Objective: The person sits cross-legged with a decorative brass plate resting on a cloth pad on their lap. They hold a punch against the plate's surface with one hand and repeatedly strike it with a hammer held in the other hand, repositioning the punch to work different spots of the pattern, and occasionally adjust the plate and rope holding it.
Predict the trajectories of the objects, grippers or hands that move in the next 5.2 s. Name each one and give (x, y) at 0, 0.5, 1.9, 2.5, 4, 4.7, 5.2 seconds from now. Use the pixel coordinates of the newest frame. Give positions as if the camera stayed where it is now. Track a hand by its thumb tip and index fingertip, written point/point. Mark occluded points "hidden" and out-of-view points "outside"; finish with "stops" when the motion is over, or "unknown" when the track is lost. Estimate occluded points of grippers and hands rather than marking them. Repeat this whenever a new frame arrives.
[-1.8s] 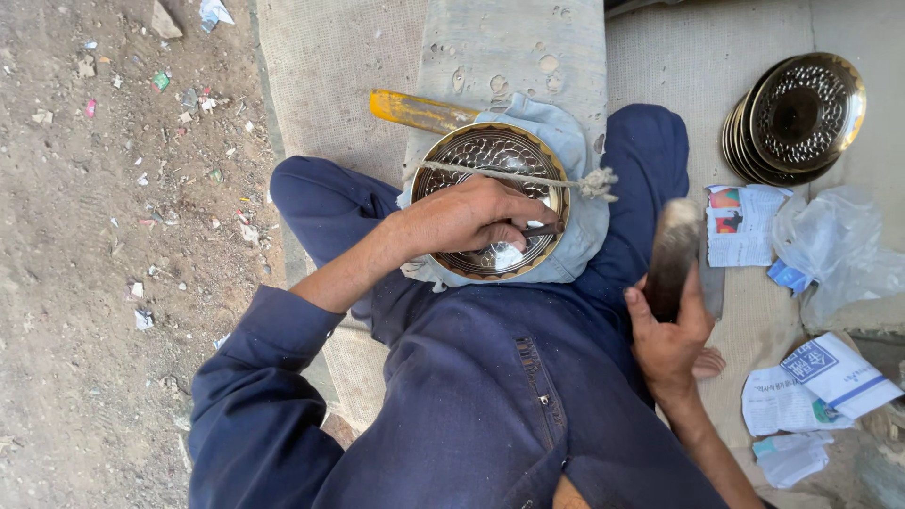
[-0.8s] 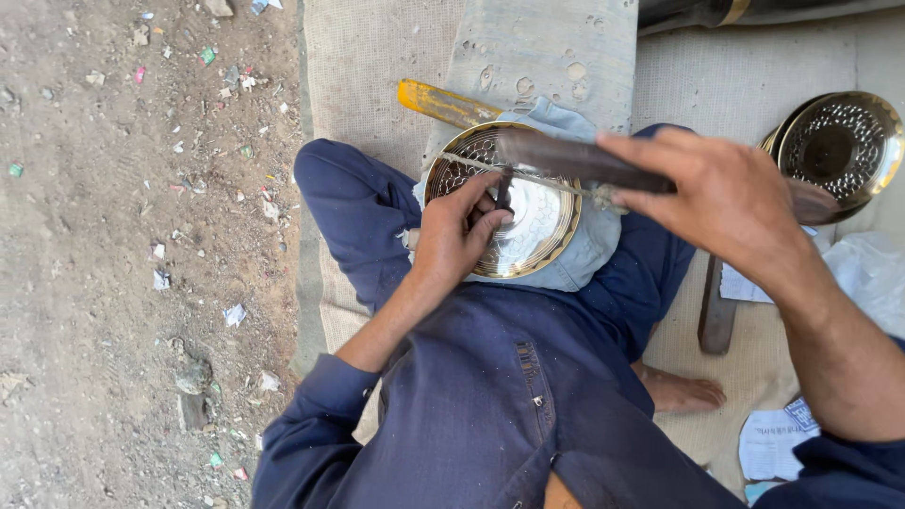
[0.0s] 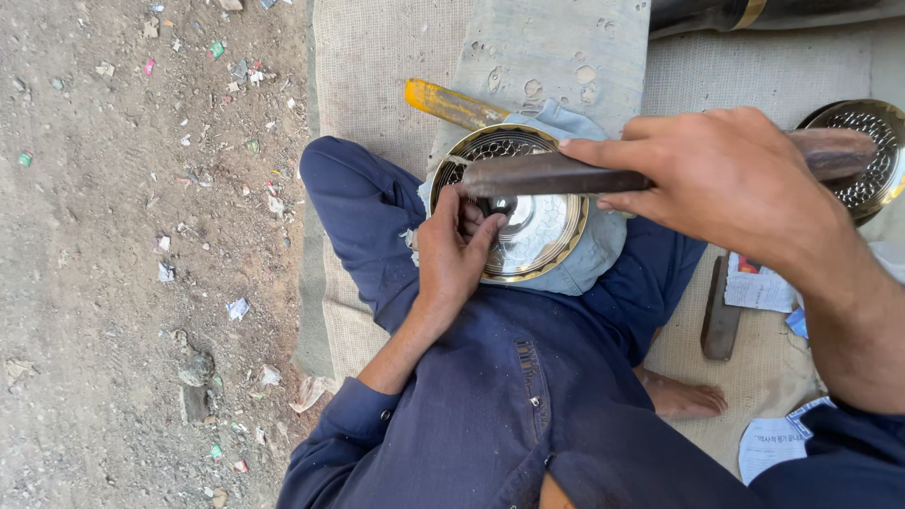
dark wooden striking stick: (658, 165) (665, 223) (675, 251) (668, 323) (640, 174) (658, 294) (648, 331)
small dark metal punch: (484, 208) (513, 202) (537, 225) (543, 257) (475, 208) (533, 234) (531, 247)
left hand: (500, 217)/(479, 195) (520, 230)/(528, 184) (528, 255)/(550, 211) (524, 277)/(562, 251) (495, 226)/(476, 193) (523, 261)/(551, 222) (518, 267)/(552, 241)
right hand: (604, 207)/(567, 140) (632, 244)/(639, 173) (636, 283)/(666, 224) (625, 332)/(655, 299) (592, 208)/(565, 142) (628, 308)/(661, 252) (620, 343)/(664, 306)

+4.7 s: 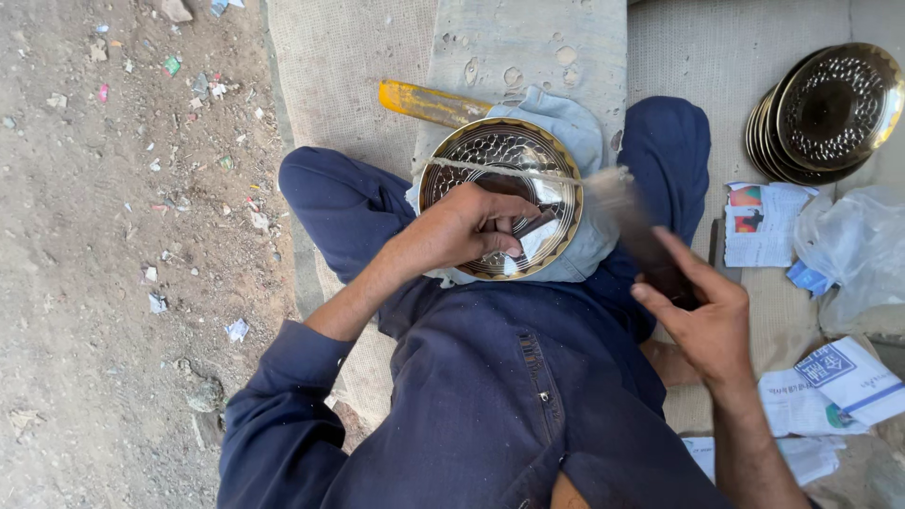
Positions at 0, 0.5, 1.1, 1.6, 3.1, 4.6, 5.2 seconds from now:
dark wooden striking stick: (662, 269) (654, 305) (657, 244) (613, 163) (643, 240) hidden (688, 263)
small dark metal punch: (529, 225) (529, 238) (520, 214) (475, 195) (518, 210) (419, 177) (430, 212)
left hand: (522, 253)/(546, 210) (518, 260)/(549, 229) (508, 243)/(526, 206) (490, 219)/(471, 185) (514, 237)/(530, 197) (445, 162)/(425, 136) (438, 204)/(417, 180)
right hand: (633, 286)/(660, 227) (627, 319)/(667, 278) (626, 258)/(651, 198) (580, 198)/(561, 127) (615, 271)/(639, 210) (564, 181)/(587, 145) (595, 137)/(601, 128)

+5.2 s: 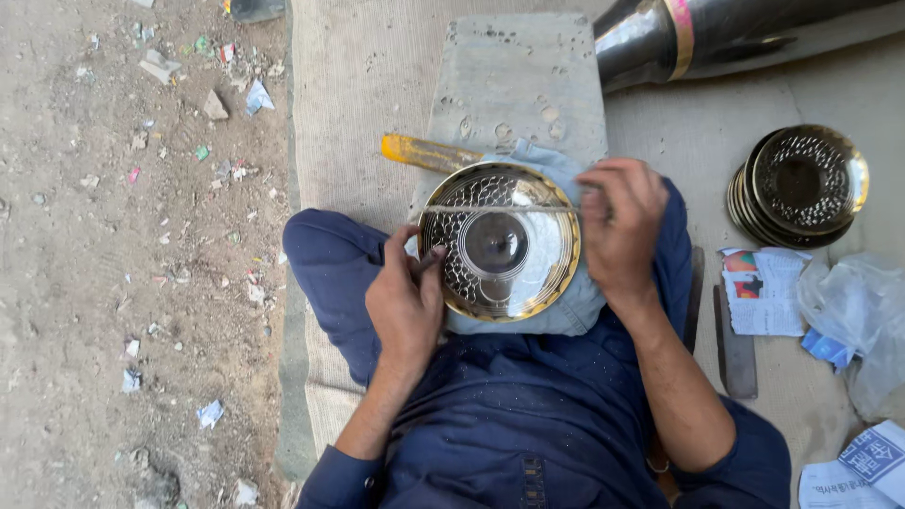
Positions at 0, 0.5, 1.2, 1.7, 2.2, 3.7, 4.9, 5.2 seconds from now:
dark wooden striking stick: (692, 311) (691, 333) (723, 271) (689, 290) (690, 385) (660, 225) (658, 420) (663, 406)
small dark metal punch: (424, 263) (481, 243) (518, 257) (536, 262) (552, 297) (496, 241) (539, 325) (542, 305)
left hand: (433, 255)/(412, 231) (481, 277)/(478, 244) (523, 286)/(527, 239) (533, 295)/(549, 244) (534, 322)/(573, 293) (502, 274)/(494, 233) (509, 339)/(561, 327) (522, 324)/(567, 306)
right hand: (584, 187)/(589, 184) (674, 334)/(700, 328) (680, 278)/(704, 257) (655, 319)/(649, 246) (653, 379)/(676, 355) (635, 258)/(636, 177) (628, 415)/(672, 379) (634, 405)/(687, 370)

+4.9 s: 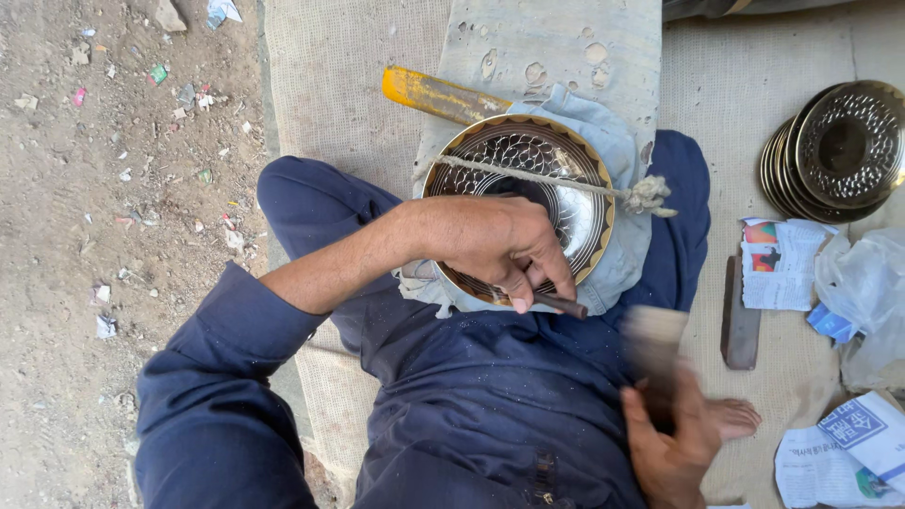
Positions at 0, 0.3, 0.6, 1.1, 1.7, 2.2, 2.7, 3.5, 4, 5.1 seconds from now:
dark wooden striking stick: (662, 393) (668, 380) (690, 376) (691, 308) (694, 232) (654, 139) (707, 229) (684, 233) (626, 112) (615, 133)
small dark metal punch: (556, 303) (561, 281) (561, 285) (546, 233) (516, 209) (471, 197) (522, 215) (518, 201) (453, 200) (448, 206)
left hand: (523, 316)/(581, 306) (538, 301)/(589, 284) (535, 301)/(586, 284) (531, 266)/(562, 226) (517, 244)/(521, 194) (490, 225)/(464, 192) (514, 247)/(537, 192) (515, 236)/(524, 188) (475, 217)/(447, 183) (475, 219)/(430, 186)
right hand: (631, 387)/(682, 355) (638, 377)/(698, 346) (649, 363)/(690, 337) (656, 326)/(708, 269) (656, 258)/(660, 176) (634, 185)/(610, 109) (672, 246)/(712, 170) (658, 263)/(665, 186) (587, 152)/(552, 53) (600, 177)/(545, 111)

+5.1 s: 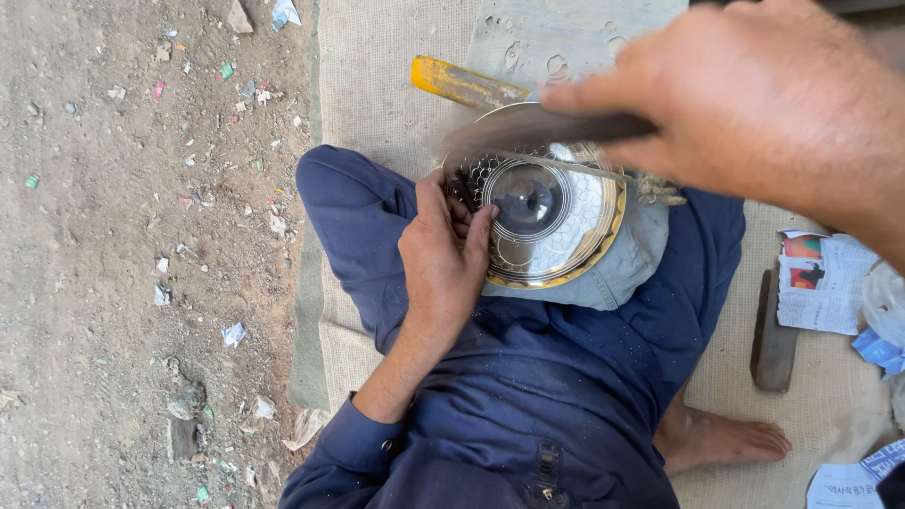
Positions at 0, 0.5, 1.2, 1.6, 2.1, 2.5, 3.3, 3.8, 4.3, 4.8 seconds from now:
dark wooden striking stick: (629, 124) (700, 109) (662, 131) (639, 91) (693, 117) (682, 131) (721, 166) (745, 325) (735, 317) (738, 200)
small dark metal punch: (465, 194) (506, 182) (481, 187) (479, 186) (508, 185) (520, 200) (521, 189) (584, 234) (581, 237) (554, 188)
left hand: (492, 208)/(450, 174) (516, 213)/(508, 156) (500, 205)/(473, 171) (504, 202)/(472, 164) (527, 210)/(504, 161) (537, 229)/(522, 175) (539, 216)/(519, 161) (562, 262)/(607, 225) (561, 259)/(604, 225) (555, 227)/(563, 170)
right hand: (612, 168)/(561, 102) (662, 150)/(643, 50) (658, 176)/(619, 95) (611, 136)/(582, 41) (669, 156)/(648, 58) (656, 173)/(642, 68) (704, 213)/(664, 129) (705, 323)/(764, 263) (692, 324)/(752, 268) (690, 231)/(726, 137)

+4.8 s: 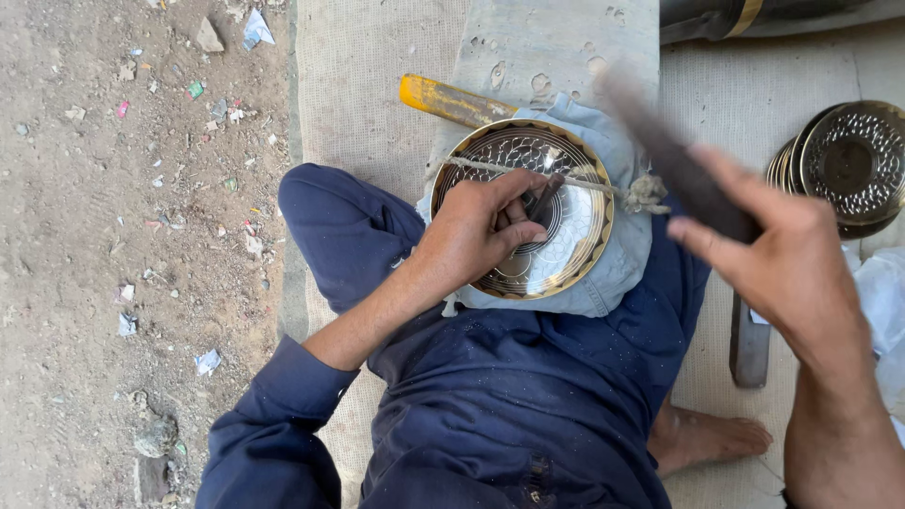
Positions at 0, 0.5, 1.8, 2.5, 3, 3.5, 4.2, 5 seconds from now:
dark wooden striking stick: (714, 205) (696, 319) (675, 312) (674, 136) (644, 117) (655, 138) (658, 141) hidden
small dark metal punch: (542, 199) (567, 231) (564, 245) (492, 189) (480, 194) (487, 194) (492, 193) (498, 195)
left hand: (545, 237)/(549, 182) (550, 263)/(581, 219) (548, 266)/(584, 235) (506, 215)/(489, 177) (500, 215)/(472, 172) (508, 213)/(483, 172) (511, 217)/(486, 173) (522, 214)/(494, 173)
right hand: (673, 236)/(700, 148) (662, 340)/(697, 279) (641, 332)/(675, 279) (642, 180)/(628, 98) (625, 161)/(594, 75) (661, 175)/(619, 102) (628, 167)/(602, 88) unknown

